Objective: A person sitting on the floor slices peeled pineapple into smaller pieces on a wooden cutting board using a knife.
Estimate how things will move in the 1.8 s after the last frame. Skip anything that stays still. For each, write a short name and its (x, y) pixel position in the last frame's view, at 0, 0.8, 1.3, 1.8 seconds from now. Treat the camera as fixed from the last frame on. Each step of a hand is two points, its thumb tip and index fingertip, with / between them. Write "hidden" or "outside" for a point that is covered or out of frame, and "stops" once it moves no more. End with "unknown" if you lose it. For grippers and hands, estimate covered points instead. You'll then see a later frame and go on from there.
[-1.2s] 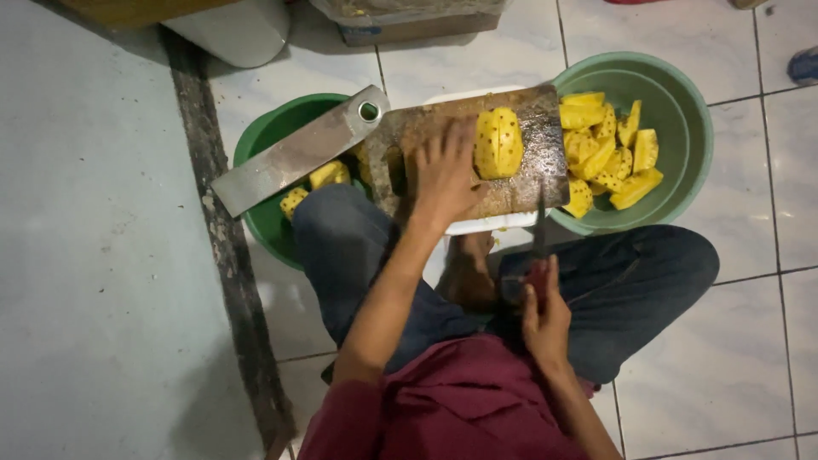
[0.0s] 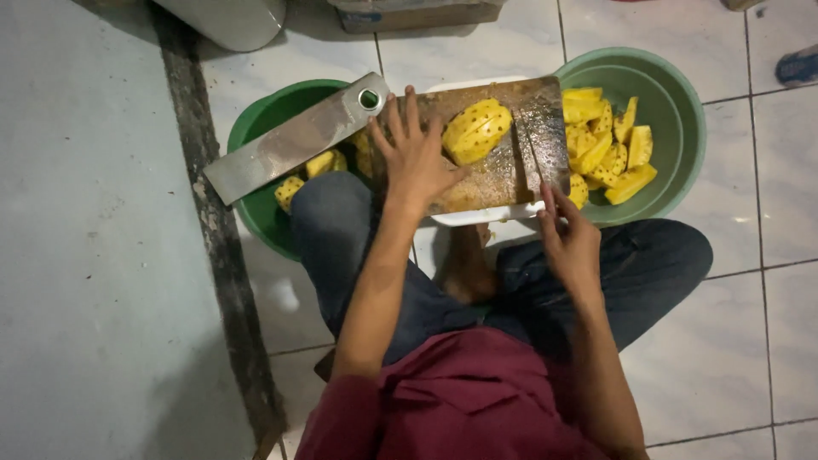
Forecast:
peeled yellow pineapple: (477, 132) (484, 136) (475, 150) (477, 157)
red-handled knife: (541, 179) (543, 197) (552, 205) (536, 217)
left hand: (465, 168)/(440, 121) (485, 169)/(471, 110) (453, 150)/(423, 116) (490, 196)/(452, 134)
right hand: (540, 216)/(550, 191) (563, 231)/(559, 213) (557, 251)/(563, 226) (551, 263)/(550, 238)

